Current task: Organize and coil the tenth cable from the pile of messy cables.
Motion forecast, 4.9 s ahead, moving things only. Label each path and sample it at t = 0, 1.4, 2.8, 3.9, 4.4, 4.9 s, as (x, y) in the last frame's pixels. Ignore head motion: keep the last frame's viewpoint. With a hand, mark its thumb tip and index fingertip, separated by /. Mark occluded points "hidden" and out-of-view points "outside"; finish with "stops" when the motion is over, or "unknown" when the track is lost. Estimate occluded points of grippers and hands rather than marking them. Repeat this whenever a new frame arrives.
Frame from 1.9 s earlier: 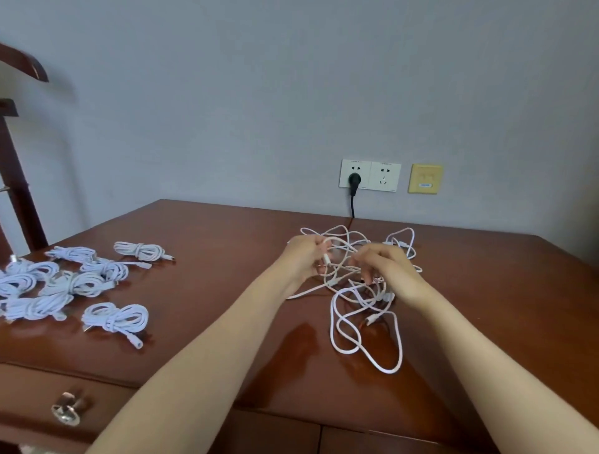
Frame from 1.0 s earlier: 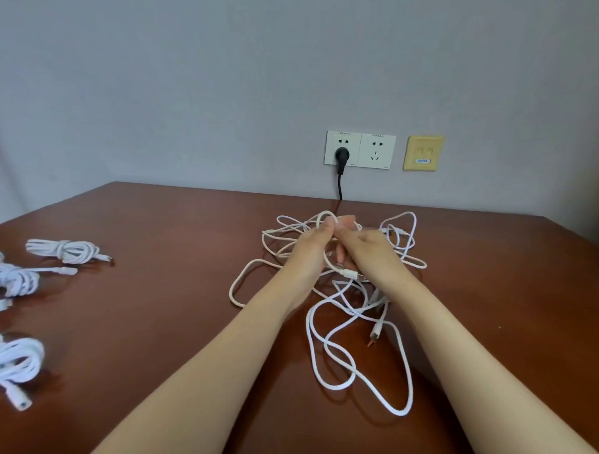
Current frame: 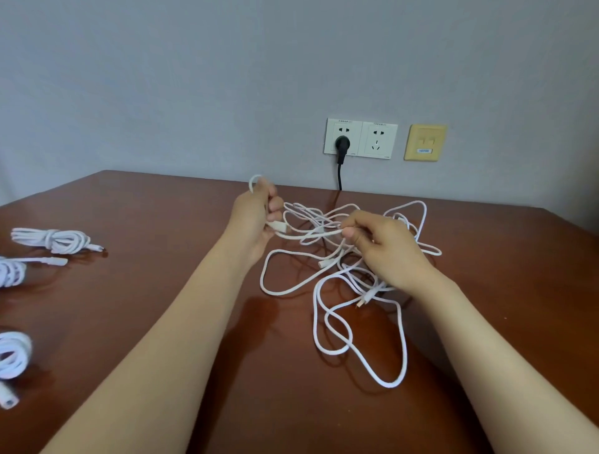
off-white USB cable: (295, 232) (342, 236) (327, 229) (291, 242) (310, 240) (312, 237)
left hand: (264, 180)/(272, 191) (363, 219)/(351, 255) (333, 208)/(334, 219) (275, 184)/(289, 203) (312, 194)/(318, 229) (317, 194)/(319, 228)
right hand: (343, 227)/(343, 237) (353, 228)/(361, 222) (329, 240)/(333, 254) (324, 246)/(320, 250) (313, 240)/(317, 241) (314, 242)/(335, 239)

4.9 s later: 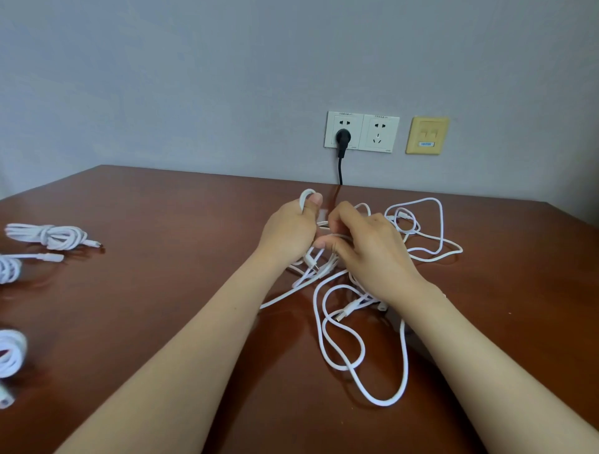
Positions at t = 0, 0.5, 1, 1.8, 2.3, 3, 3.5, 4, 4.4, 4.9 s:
off-white USB cable: (314, 232) (325, 233) (312, 226) (330, 226) (302, 205) (319, 212) (302, 220) (255, 216) (270, 222) (326, 245)
left hand: (318, 187)/(320, 223) (325, 213)/(329, 240) (324, 183)/(302, 223) (341, 211)/(337, 234) (302, 179)/(304, 211) (324, 191)/(331, 215) (298, 182)/(312, 194) (243, 170)/(250, 177) (268, 177)/(281, 193) (339, 193)/(344, 254)
right hand: (315, 237)/(337, 234) (347, 240)/(337, 235) (333, 232)/(340, 243) (345, 216)/(343, 220) (338, 215)/(335, 220) (325, 234)/(333, 246) (326, 224)/(330, 221) (331, 226)/(336, 239) (324, 229)/(325, 231) (328, 226)/(340, 218)

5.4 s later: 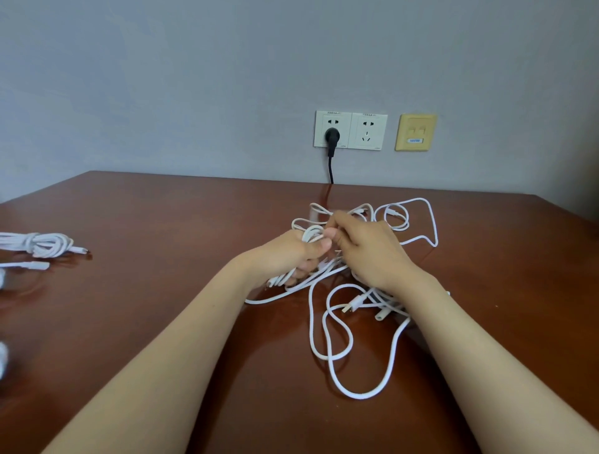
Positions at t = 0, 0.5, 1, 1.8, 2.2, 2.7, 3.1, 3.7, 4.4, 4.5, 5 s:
off-white USB cable: (307, 245) (282, 229) (297, 232) (251, 226) (267, 232) (301, 253) (304, 241) (287, 227) (317, 235) stops
left hand: (332, 240)/(315, 259) (301, 204)/(315, 219) (312, 199)/(330, 217) (241, 190)/(253, 203) (274, 185)/(283, 210) (315, 197)/(318, 254) (329, 202)/(313, 240) (311, 190)/(310, 232) (353, 235)/(328, 253) (347, 249)/(320, 257) (346, 251)/(319, 252)
right hand: (326, 222)/(328, 231) (329, 217)/(331, 230) (316, 224)/(324, 243) (314, 235)/(316, 244) (304, 237)/(301, 243) (300, 239)/(329, 225) (310, 232)/(336, 236) (329, 223)/(342, 237) (339, 216)/(336, 229) (332, 219)/(330, 231) (319, 211)/(322, 219)

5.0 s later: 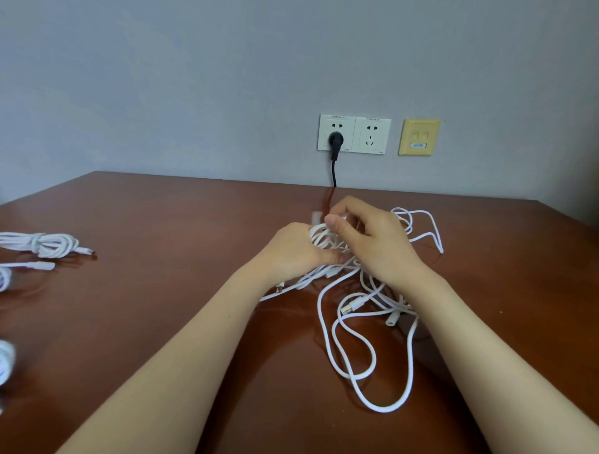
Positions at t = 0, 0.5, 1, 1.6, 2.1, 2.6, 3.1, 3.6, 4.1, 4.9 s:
off-white USB cable: (323, 240) (316, 232) (316, 243) (293, 217) (327, 228) (336, 239) (343, 244) (346, 245) (322, 247) (332, 205)
left hand: (351, 255)/(324, 255) (350, 248)/(323, 249) (324, 192)/(333, 255) (299, 186)/(321, 208) (345, 238)/(341, 240) (345, 253)/(350, 240) (346, 235)/(367, 246) (345, 253)/(351, 264) (307, 259)/(318, 270) (316, 219)/(335, 227)
right hand: (325, 215)/(327, 223) (327, 225)/(330, 235) (332, 218)/(329, 222) (337, 214)/(335, 224) (340, 215)/(320, 206) (334, 201)/(345, 232) (361, 199)/(367, 230) (350, 198)/(361, 228) (334, 214)/(327, 224) (338, 220)/(332, 235)

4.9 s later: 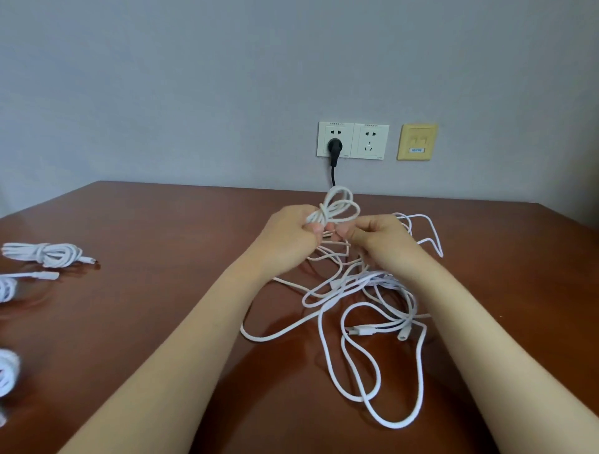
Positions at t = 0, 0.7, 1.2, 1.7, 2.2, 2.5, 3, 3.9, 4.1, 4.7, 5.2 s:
off-white USB cable: (329, 212) (326, 229) (360, 245) (330, 208) (327, 204) (336, 207) (335, 199) (341, 217) (333, 225) stops
left hand: (315, 226)/(333, 234) (314, 235)/(336, 218) (337, 251)/(367, 244) (319, 229)/(322, 207) (305, 218)/(315, 203) (329, 211)/(344, 206) (334, 199)/(348, 208) (338, 210)/(345, 234) (332, 211)/(340, 235) (332, 206)/(341, 248) (327, 204)/(329, 204)
right hand: (336, 226)/(330, 242) (336, 216)/(331, 219) (350, 217)/(350, 229) (344, 201)/(342, 200) (337, 208)/(333, 192) (336, 204)/(341, 211) (346, 195)/(349, 191) (348, 197)/(363, 194) (336, 201)/(325, 229) (340, 204)/(325, 213) (338, 208)/(334, 199)

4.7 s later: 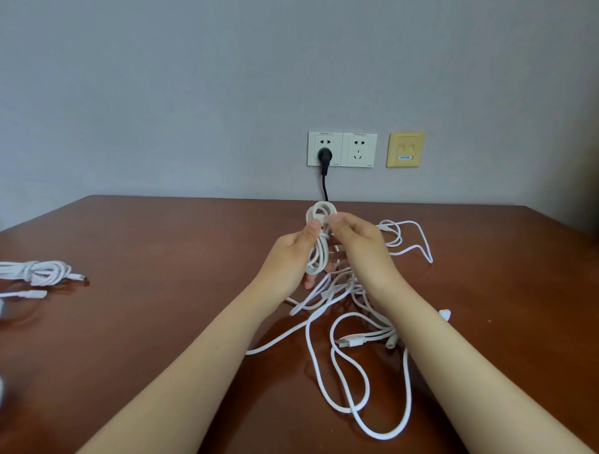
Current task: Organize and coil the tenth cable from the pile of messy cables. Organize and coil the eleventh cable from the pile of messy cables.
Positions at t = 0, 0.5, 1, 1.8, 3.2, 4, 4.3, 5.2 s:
off-white USB cable: (319, 236) (322, 233) (314, 222) (307, 227) (45, 333) (19, 344) stops
left hand: (319, 216)/(329, 258) (314, 215)/(317, 215) (303, 215)/(318, 208) (282, 220)/(289, 206) (3, 313)/(8, 323) (175, 271)/(194, 281) (305, 301)/(308, 311) (371, 294)/(367, 287)
right hand: (327, 214)/(313, 223) (325, 218)/(321, 209) (314, 227)/(318, 198) (315, 237)/(312, 215) (48, 339)/(45, 322) (239, 278)/(225, 278) (354, 272)/(322, 284) (421, 283)/(388, 286)

